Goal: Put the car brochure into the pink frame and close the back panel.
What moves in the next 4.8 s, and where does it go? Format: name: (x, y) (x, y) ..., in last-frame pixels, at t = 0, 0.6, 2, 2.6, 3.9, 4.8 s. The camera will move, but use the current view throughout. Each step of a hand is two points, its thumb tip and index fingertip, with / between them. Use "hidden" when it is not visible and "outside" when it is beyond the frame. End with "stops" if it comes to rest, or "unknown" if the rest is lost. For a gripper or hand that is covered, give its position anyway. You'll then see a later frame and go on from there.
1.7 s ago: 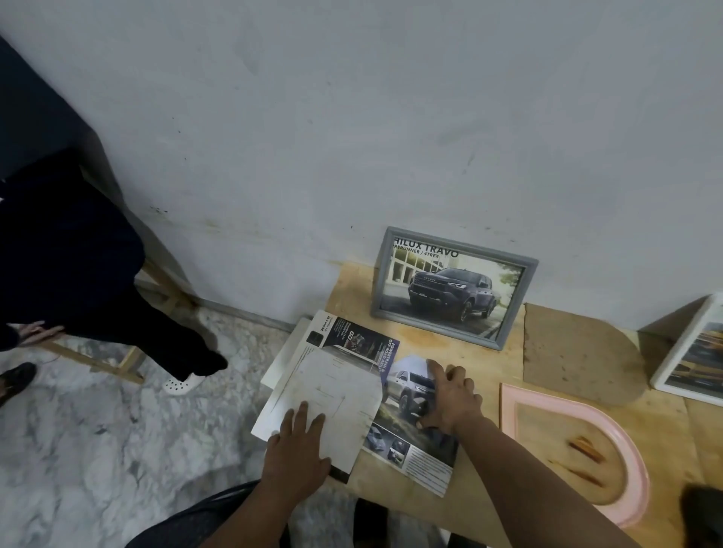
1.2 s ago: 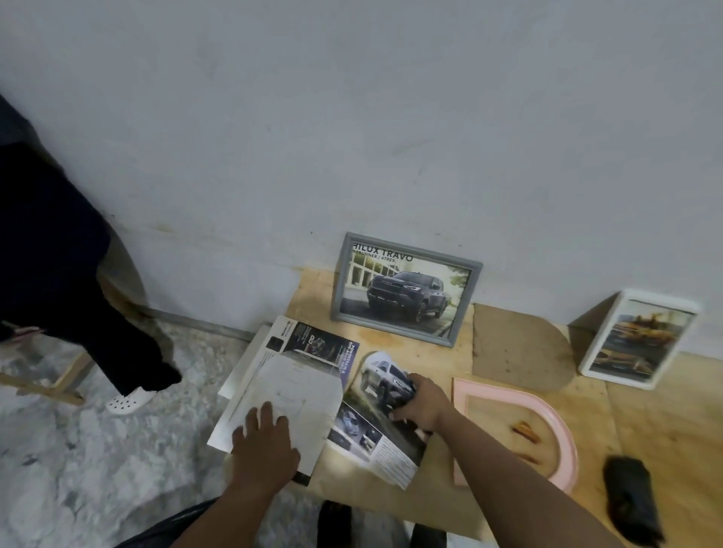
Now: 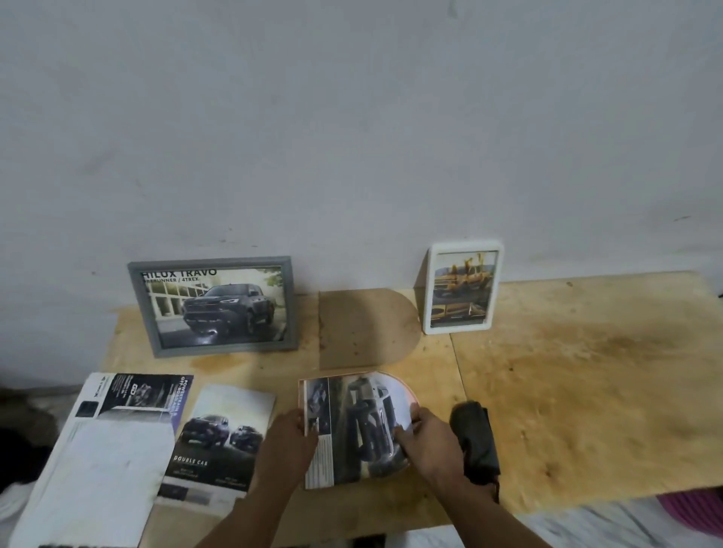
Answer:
arch-shaped car brochure cutout: (356, 429) (358, 426) (363, 466) hidden hidden hidden
brown arched back panel: (368, 328) (368, 326) (368, 400) (361, 416) (359, 425) (356, 426)
left hand: (316, 424)/(314, 418) (320, 440)/(310, 416) (310, 445)/(310, 437) (309, 448)/(305, 425) (330, 454)/(320, 401) (321, 492)/(314, 411)
right hand: (395, 427)/(406, 417) (401, 352)/(404, 364) (420, 421)/(414, 411) (406, 451)/(418, 420) (370, 443)/(378, 389) (389, 455)/(378, 392)

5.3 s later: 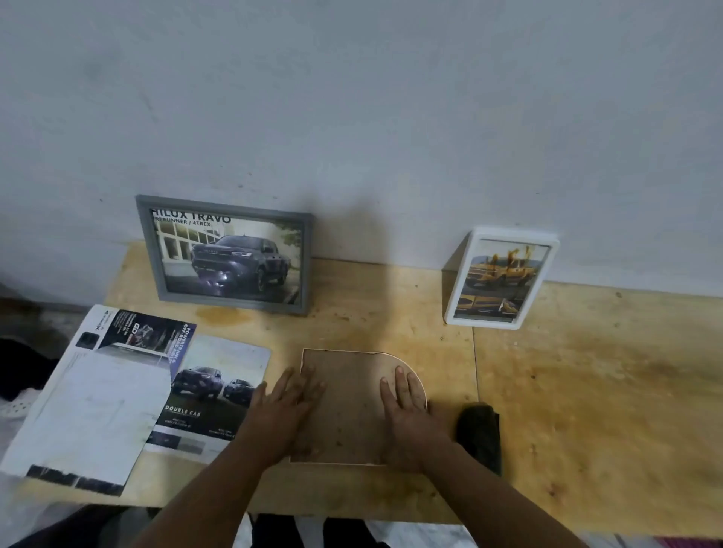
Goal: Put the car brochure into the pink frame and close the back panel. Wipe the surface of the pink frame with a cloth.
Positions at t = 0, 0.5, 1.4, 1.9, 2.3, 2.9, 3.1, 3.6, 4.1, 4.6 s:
arch-shaped car brochure cutout: hidden hidden (380, 366) (362, 392) (362, 396) (342, 392) stops
pink arched picture frame: (357, 408) (359, 407) (371, 361) (358, 389) stops
black folded cloth: (479, 436) (479, 436) (479, 436) (470, 440) (477, 437) (412, 437) (385, 445) (368, 393) (329, 382) (337, 356)
left hand: (316, 448)/(322, 376) (328, 447)/(321, 396) (336, 365)/(342, 380) (321, 406)/(320, 406) (320, 431)/(319, 418) (315, 437)/(305, 407) (331, 433)/(310, 383) (333, 450)/(305, 388) stops
right hand: (381, 451)/(385, 377) (401, 411)/(411, 388) (498, 399)/(499, 393) (473, 454)/(476, 451) (485, 457)/(473, 438) (413, 439)/(406, 436) (384, 471)/(375, 449) (371, 387)/(364, 392) (335, 393)/(334, 380) (343, 367)/(343, 355)

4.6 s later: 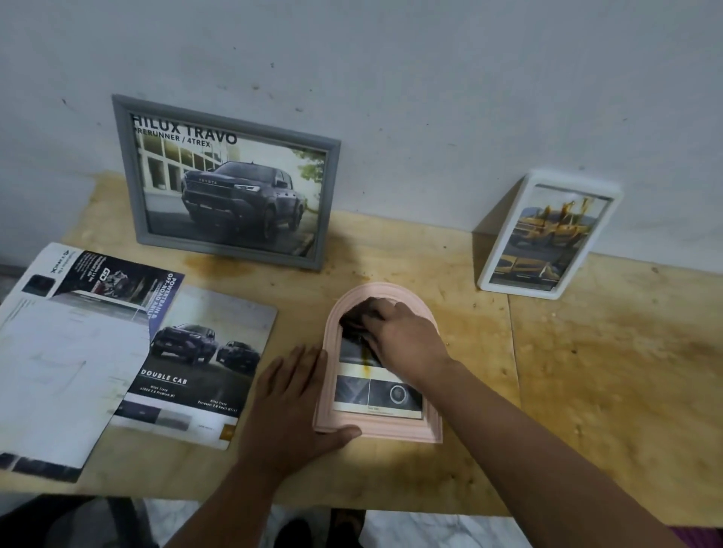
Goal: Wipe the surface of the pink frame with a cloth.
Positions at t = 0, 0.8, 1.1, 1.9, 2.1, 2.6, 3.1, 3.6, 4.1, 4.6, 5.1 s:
black folded cloth: (357, 322) (355, 368) (363, 356) (357, 346) (357, 404) (355, 365) (372, 302) (361, 398) (377, 351) (398, 341) (387, 343)
right hand: (366, 333)/(365, 321) (370, 388)/(363, 377) (374, 350)/(357, 335) (366, 339)/(357, 333) (365, 403)/(355, 396) (359, 361)/(352, 363) (377, 300)/(371, 299) (364, 387)/(365, 398) (388, 351)/(384, 347) (407, 327)/(394, 331) (398, 359)/(401, 329)

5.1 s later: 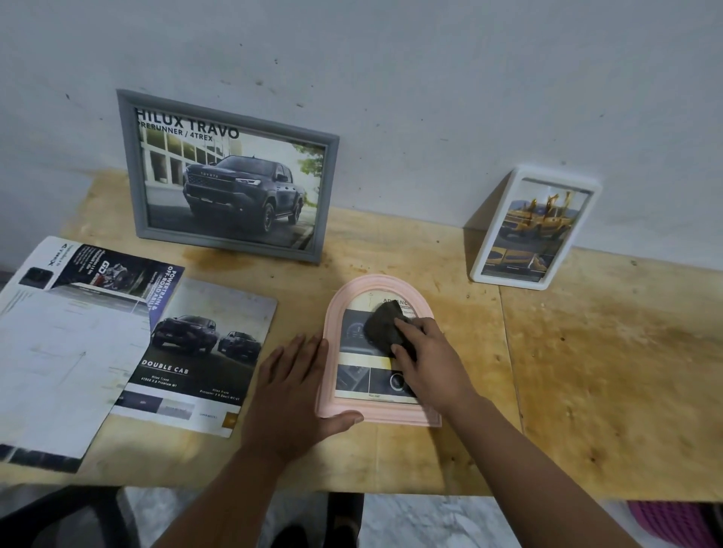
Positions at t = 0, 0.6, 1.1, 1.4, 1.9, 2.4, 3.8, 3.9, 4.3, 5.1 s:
black folded cloth: (386, 329) (382, 314) (385, 365) (406, 361) (415, 363) (383, 361) (382, 397) (393, 380) (386, 330) (371, 381)
right hand: (397, 346)/(399, 318) (398, 327)/(392, 291) (400, 375)/(387, 352) (409, 362)/(403, 345) (408, 362)/(403, 364) (386, 374)/(379, 344) (389, 403)/(376, 406) (392, 369)/(392, 382) (395, 371)/(394, 331) (399, 399)/(373, 384)

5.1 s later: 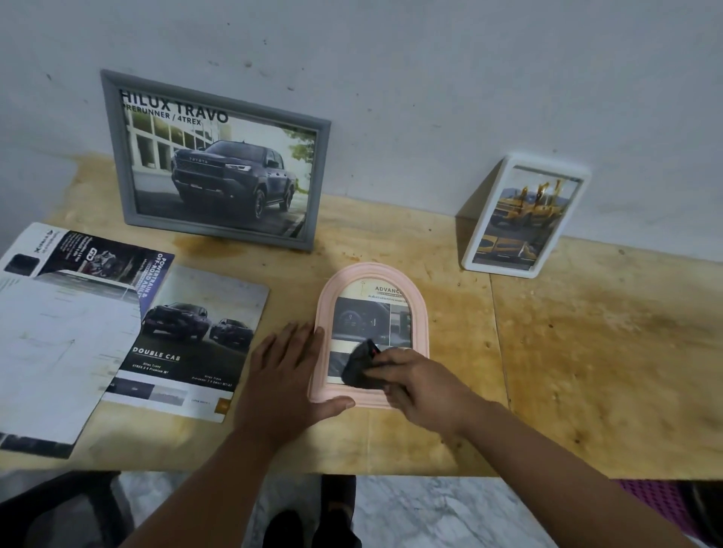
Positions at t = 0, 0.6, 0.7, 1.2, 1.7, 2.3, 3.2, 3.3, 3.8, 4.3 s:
black folded cloth: (363, 366) (346, 366) (350, 366) (355, 298) (342, 364) (380, 316) (359, 373) (341, 372) (414, 303) (398, 334)
right hand: (391, 383)/(365, 369) (370, 395)/(343, 374) (377, 373)/(348, 360) (357, 326)/(349, 306) (362, 390)/(335, 380) (386, 341)/(385, 315) (366, 387)/(365, 390) (350, 386)/(348, 393) (425, 296)/(415, 298) (415, 354)/(407, 339)

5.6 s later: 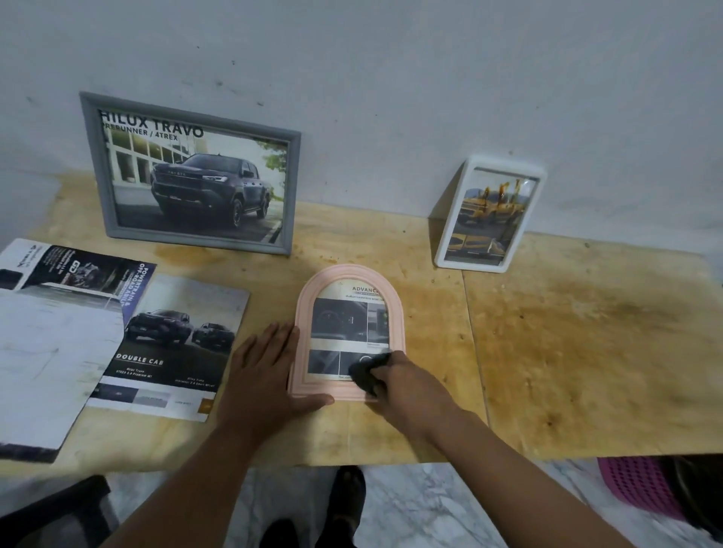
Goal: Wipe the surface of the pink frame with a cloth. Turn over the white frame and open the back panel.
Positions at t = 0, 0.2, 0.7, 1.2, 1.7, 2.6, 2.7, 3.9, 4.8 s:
arch-shaped car brochure cutout: (349, 329) (349, 329) (354, 329) (360, 348) (379, 279) (375, 203) stops
pink arched picture frame: (349, 332) (349, 332) (351, 335) (358, 354) (377, 285) (375, 205) stops
black folded cloth: (368, 374) (441, 353) (480, 370) (476, 374) stops
white rectangular picture frame: (489, 215) (489, 215) (489, 215) (489, 215) (489, 215) (489, 215) (489, 216) (448, 277) (344, 354)
left hand: (328, 397)/(292, 334) (328, 397)/(291, 338) (338, 365)/(297, 326) (344, 327)/(314, 353) (359, 263)/(356, 268) (400, 236)/(391, 234) (446, 232)/(431, 234) (441, 276)/(442, 274) (314, 427)/(328, 395)
right hand: (373, 390)/(372, 380) (456, 360)/(452, 336) (459, 391)/(481, 348) (408, 374)/(402, 358) (421, 307)/(420, 290) (468, 257)/(471, 238) (501, 253)/(503, 238) (524, 263)/(504, 275) (403, 365)/(402, 341)

